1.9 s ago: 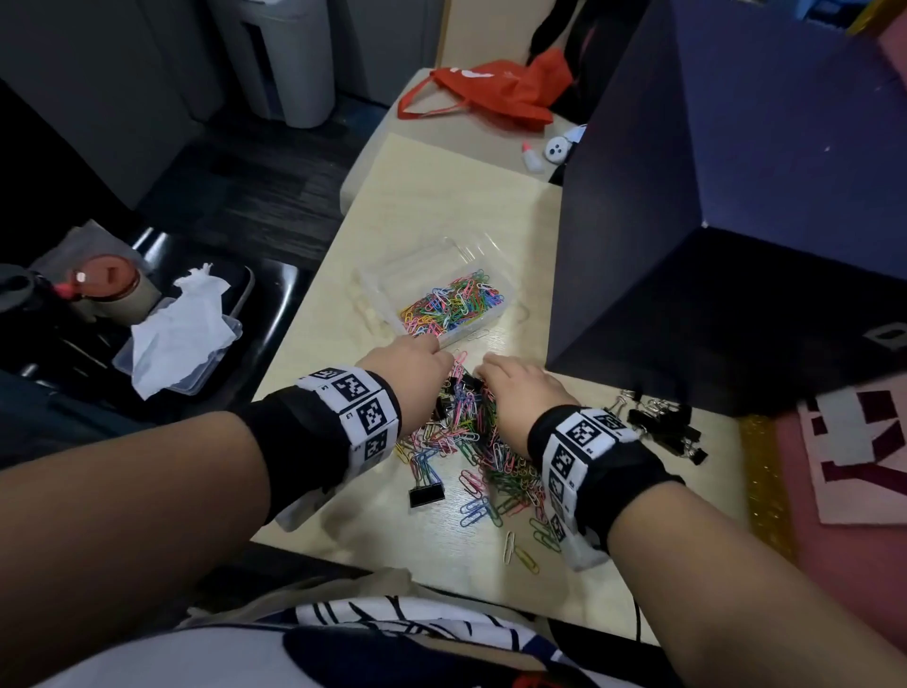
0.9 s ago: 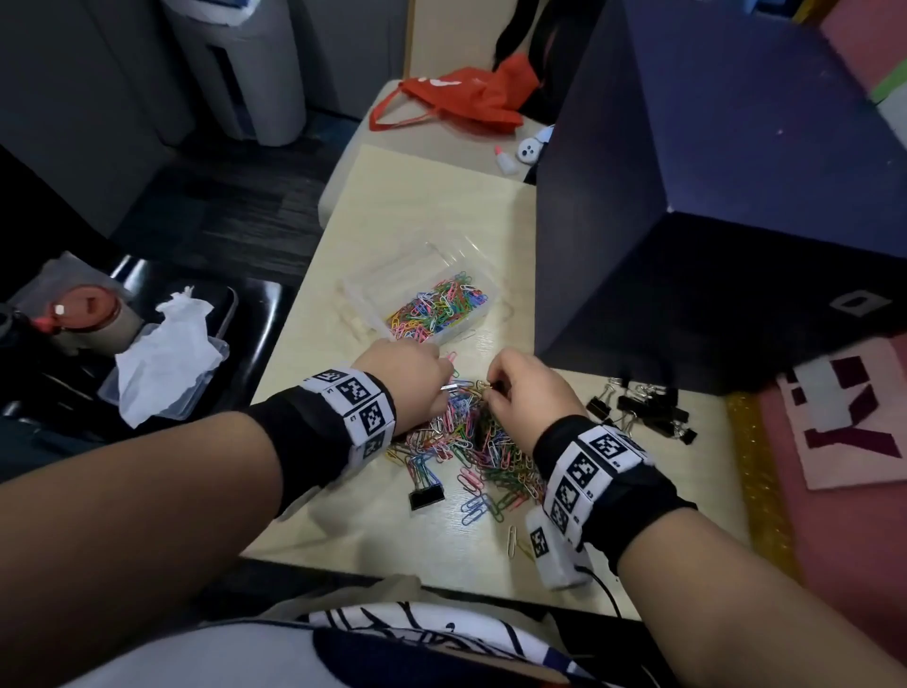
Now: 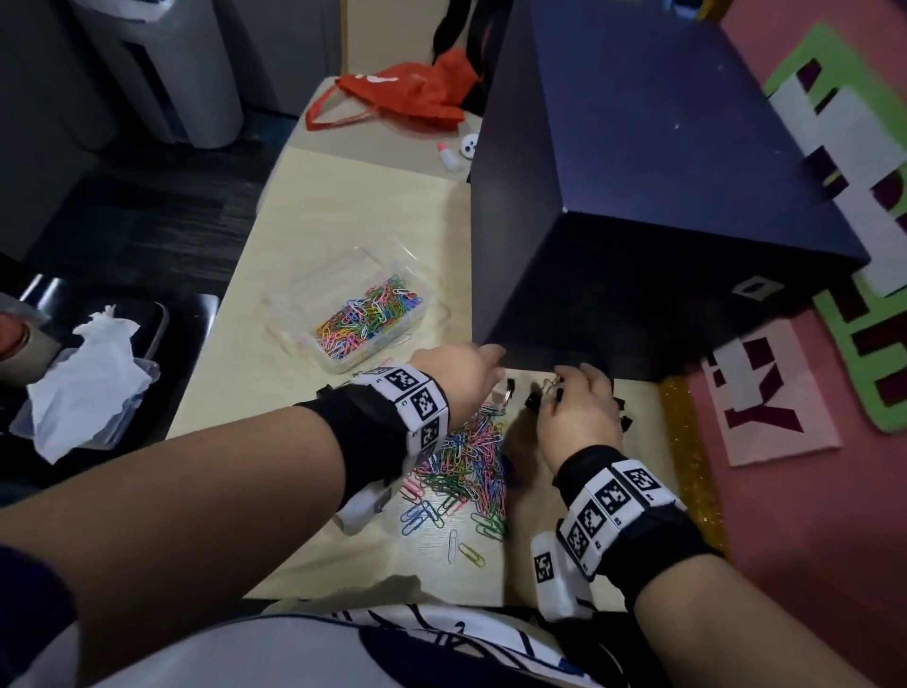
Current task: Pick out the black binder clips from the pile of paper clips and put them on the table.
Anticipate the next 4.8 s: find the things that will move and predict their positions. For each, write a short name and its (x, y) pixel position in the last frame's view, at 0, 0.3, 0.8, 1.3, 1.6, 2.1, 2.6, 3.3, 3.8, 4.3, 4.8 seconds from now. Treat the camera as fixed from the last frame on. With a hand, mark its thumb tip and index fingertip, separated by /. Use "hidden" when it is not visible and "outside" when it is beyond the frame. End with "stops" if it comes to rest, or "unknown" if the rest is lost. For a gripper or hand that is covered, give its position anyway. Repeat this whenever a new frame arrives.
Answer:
left hand: (499, 365)/(494, 355) (421, 368)/(421, 360) (377, 408)/(394, 390) (348, 378)/(366, 369) (361, 376)/(367, 370) (376, 383)/(394, 378) (345, 449)/(326, 411) (330, 425)/(323, 394) (336, 420)/(314, 393) (330, 417)/(311, 388) (326, 424)/(309, 393)
right hand: (549, 393)/(559, 365) (489, 396)/(478, 379) (430, 384)/(408, 363) (433, 393)/(420, 381) (387, 407)/(390, 398) (418, 405)/(421, 398) (477, 386)/(487, 393) (374, 428)/(353, 409) (379, 422)/(370, 407) (393, 414)/(381, 405) (377, 426)/(374, 413)

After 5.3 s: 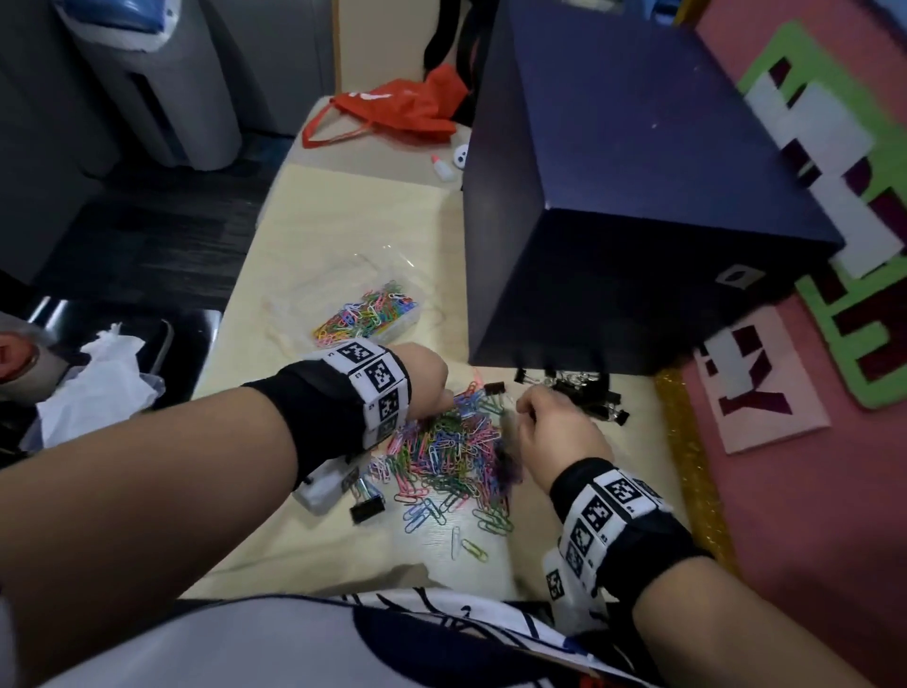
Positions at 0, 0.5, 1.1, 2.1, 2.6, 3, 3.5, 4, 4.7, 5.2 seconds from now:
large black binder clip: (367, 508) (367, 508) (367, 508) (367, 508) (367, 508) (367, 508) (367, 508) (367, 508) (387, 473) (506, 405)
medium black binder clip: (351, 391) (351, 391) (351, 391) (337, 400) (329, 405) (338, 391) (507, 384) hidden hidden hidden
wide black binder clip: hidden hidden hidden hidden (355, 429) (435, 414) (536, 396) (532, 388) (532, 388) hidden
left hand: (451, 393)/(425, 393) (459, 390)/(473, 379) (453, 432)/(466, 422) (331, 405)/(356, 390) (326, 407)/(324, 396) (341, 397)/(343, 379) (502, 376)/(499, 361) (367, 417)/(372, 414) (329, 435)/(341, 427) (389, 403)/(384, 412)
right hand: (523, 410)/(523, 406) (536, 415)/(523, 404) (521, 431)/(513, 415) (422, 402)/(385, 377) (367, 414)/(352, 403) (373, 406)/(373, 391) (550, 412)/(552, 386) (445, 437)/(438, 431) (378, 482)/(372, 458) (502, 404)/(514, 392)

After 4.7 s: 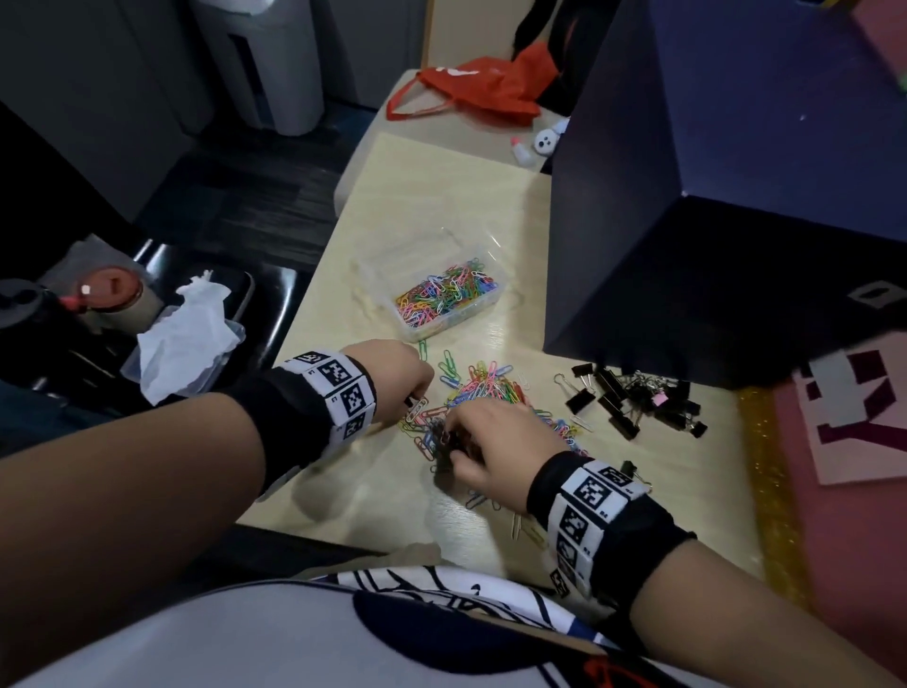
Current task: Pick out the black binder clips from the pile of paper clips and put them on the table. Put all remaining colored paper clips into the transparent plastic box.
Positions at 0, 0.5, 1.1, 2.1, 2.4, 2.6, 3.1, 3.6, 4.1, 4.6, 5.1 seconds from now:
transparent plastic box: (432, 279) (432, 279) (432, 279) (432, 279) (432, 279) (432, 279) (432, 279) (432, 279) (432, 279) (432, 276) (457, 296)
large black binder clip: (461, 445) (583, 397) stops
bunch of colored paper clips: (468, 411) (468, 411) (468, 411) (468, 411) (468, 411) (468, 411) (468, 411) (504, 446) (498, 444) (489, 441) (483, 437)
left hand: (403, 400)/(414, 394) (466, 378)/(459, 386) (455, 364)/(451, 354) (439, 377)/(429, 367) (482, 390)/(484, 377) (506, 374)/(512, 348) (504, 392)/(519, 382) (467, 399)/(478, 381) (402, 452)/(440, 388) (449, 361)/(449, 307) (440, 377)/(450, 328)
right hand: (451, 452)/(445, 429) (579, 395)/(592, 385) (598, 477)/(592, 439) (560, 426)/(533, 401) (574, 399)/(578, 375) (593, 407)/(590, 382) (563, 438)/(560, 405) (533, 503)/(561, 442) (536, 517)/(576, 441) (526, 431)/(530, 395) (509, 417)/(517, 384)

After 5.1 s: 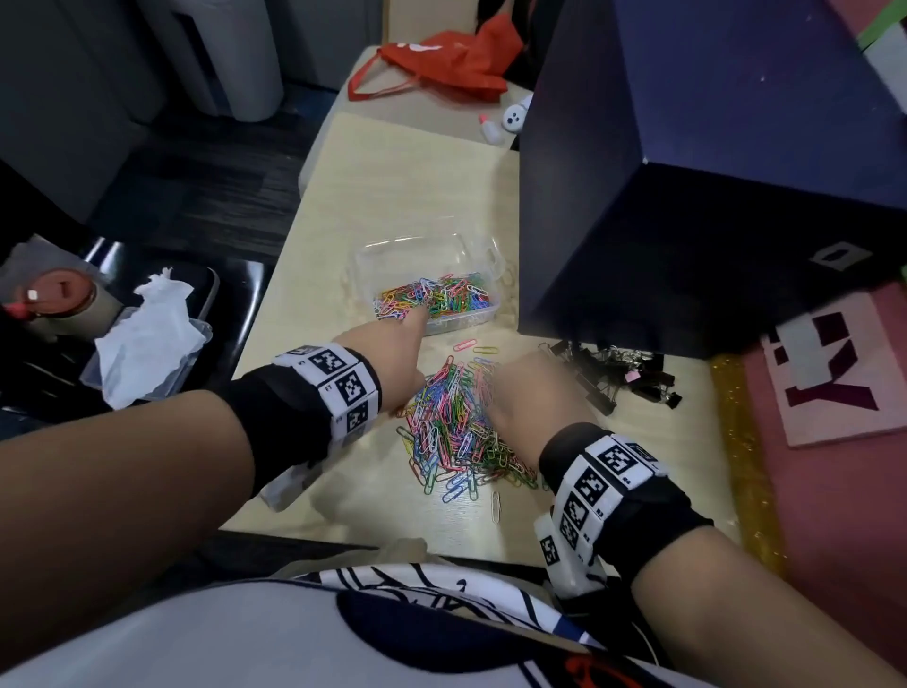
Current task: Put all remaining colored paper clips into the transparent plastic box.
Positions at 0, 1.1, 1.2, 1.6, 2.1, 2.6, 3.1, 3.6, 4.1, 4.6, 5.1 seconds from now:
bunch of colored paper clips: (456, 423) (463, 397) (462, 391) (450, 386) (433, 267) (429, 263) (424, 380) (443, 360) (443, 356) (430, 268) (433, 266)
left hand: (413, 364)/(421, 314) (438, 389)/(444, 367) (441, 379)/(446, 358) (436, 296)/(439, 276) (403, 295)/(421, 291) (427, 323)/(439, 300) (427, 325)/(429, 303) (411, 422)/(438, 372) (413, 387)/(419, 383) (415, 294)/(417, 285) (424, 308)/(446, 288)
right hand: (486, 400)/(493, 367) (503, 401)/(492, 374) (505, 394)/(491, 370) (497, 391)/(476, 367) (464, 315)/(447, 300) (480, 302)/(469, 282) (428, 422)/(452, 345) (483, 388)/(472, 366) (477, 370)/(477, 347) (454, 298)/(474, 279) (478, 302)/(460, 278)

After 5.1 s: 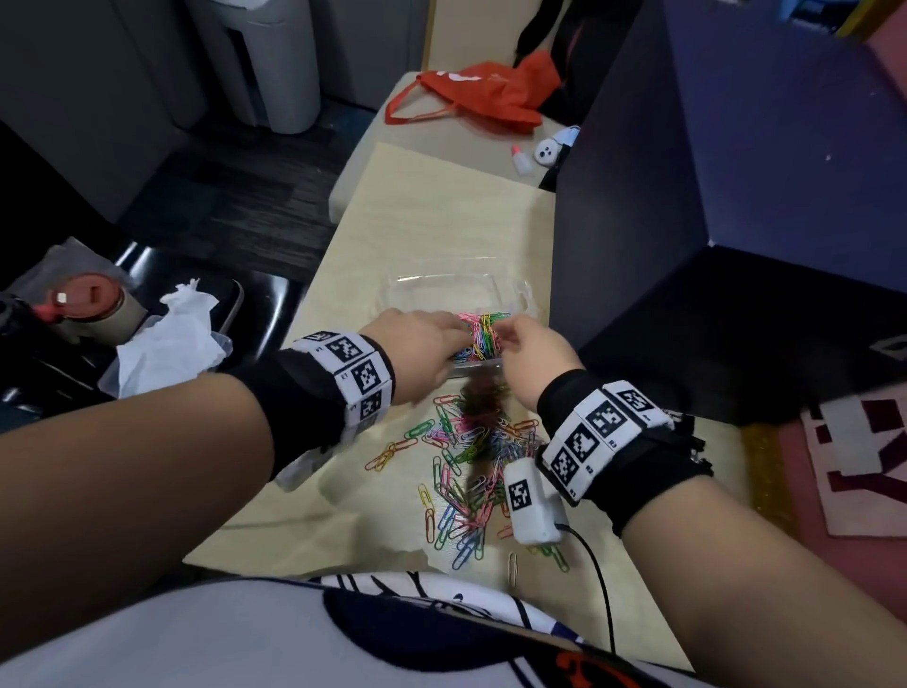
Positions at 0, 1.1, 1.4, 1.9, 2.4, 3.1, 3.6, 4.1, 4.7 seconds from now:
bunch of colored paper clips: (482, 338) (496, 468) (497, 467) (496, 461) (490, 466) (483, 447) (492, 420) (469, 330) (468, 346)
left hand: (454, 354)/(477, 333) (420, 484)/(406, 468) (443, 530)/(433, 476) (466, 438)/(465, 396) (484, 443)/(505, 405) (456, 438)/(460, 421) (466, 361)/(472, 328) (427, 363)/(437, 360) (439, 382)/(451, 344)
right hand: (510, 352)/(492, 324) (553, 536)/(568, 549) (517, 559)/(536, 549) (554, 480)/(543, 447) (533, 451)/(501, 414) (510, 456)/(501, 430) (515, 414)/(513, 400) (472, 322)/(482, 312) (501, 387)/(469, 352)

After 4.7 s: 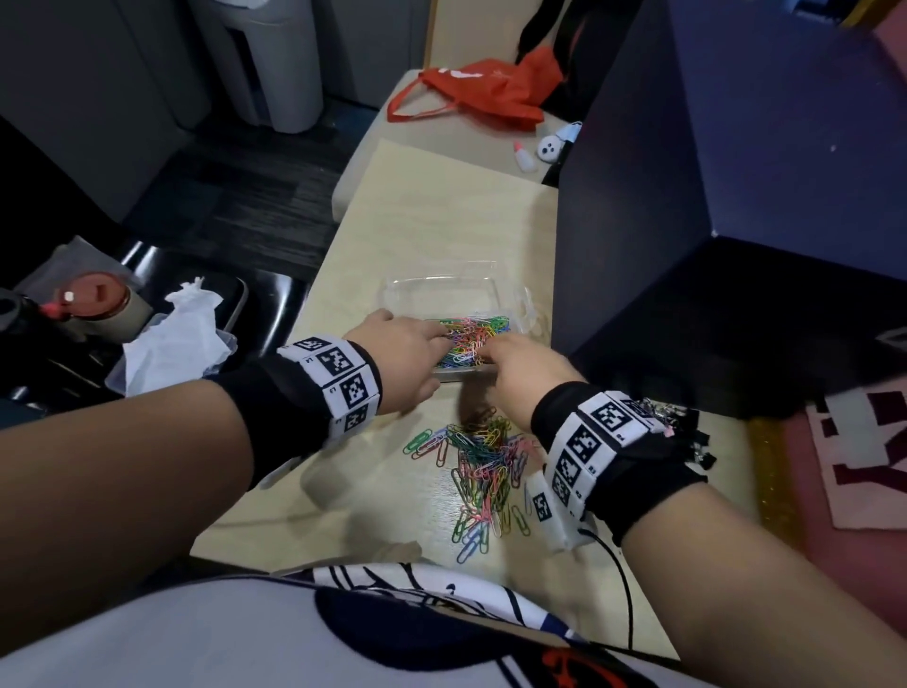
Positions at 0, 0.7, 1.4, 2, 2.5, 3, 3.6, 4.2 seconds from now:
bunch of colored paper clips: (471, 340) (480, 457) (471, 339) (490, 475) (481, 470) (471, 439) (460, 337) (470, 342)
left hand: (443, 377)/(454, 339) (431, 434)/(437, 425) (438, 352)/(445, 345) (463, 341)/(461, 340) (441, 441)/(471, 423) (442, 438)/(432, 425) (425, 330)/(438, 325) (447, 363)/(456, 339)
right hand: (504, 381)/(472, 347) (510, 461)/(483, 433) (480, 345)/(488, 330) (555, 500)/(556, 455) (477, 515)/(505, 438) (503, 449)/(494, 434) (487, 327)/(494, 313) (509, 354)/(483, 335)

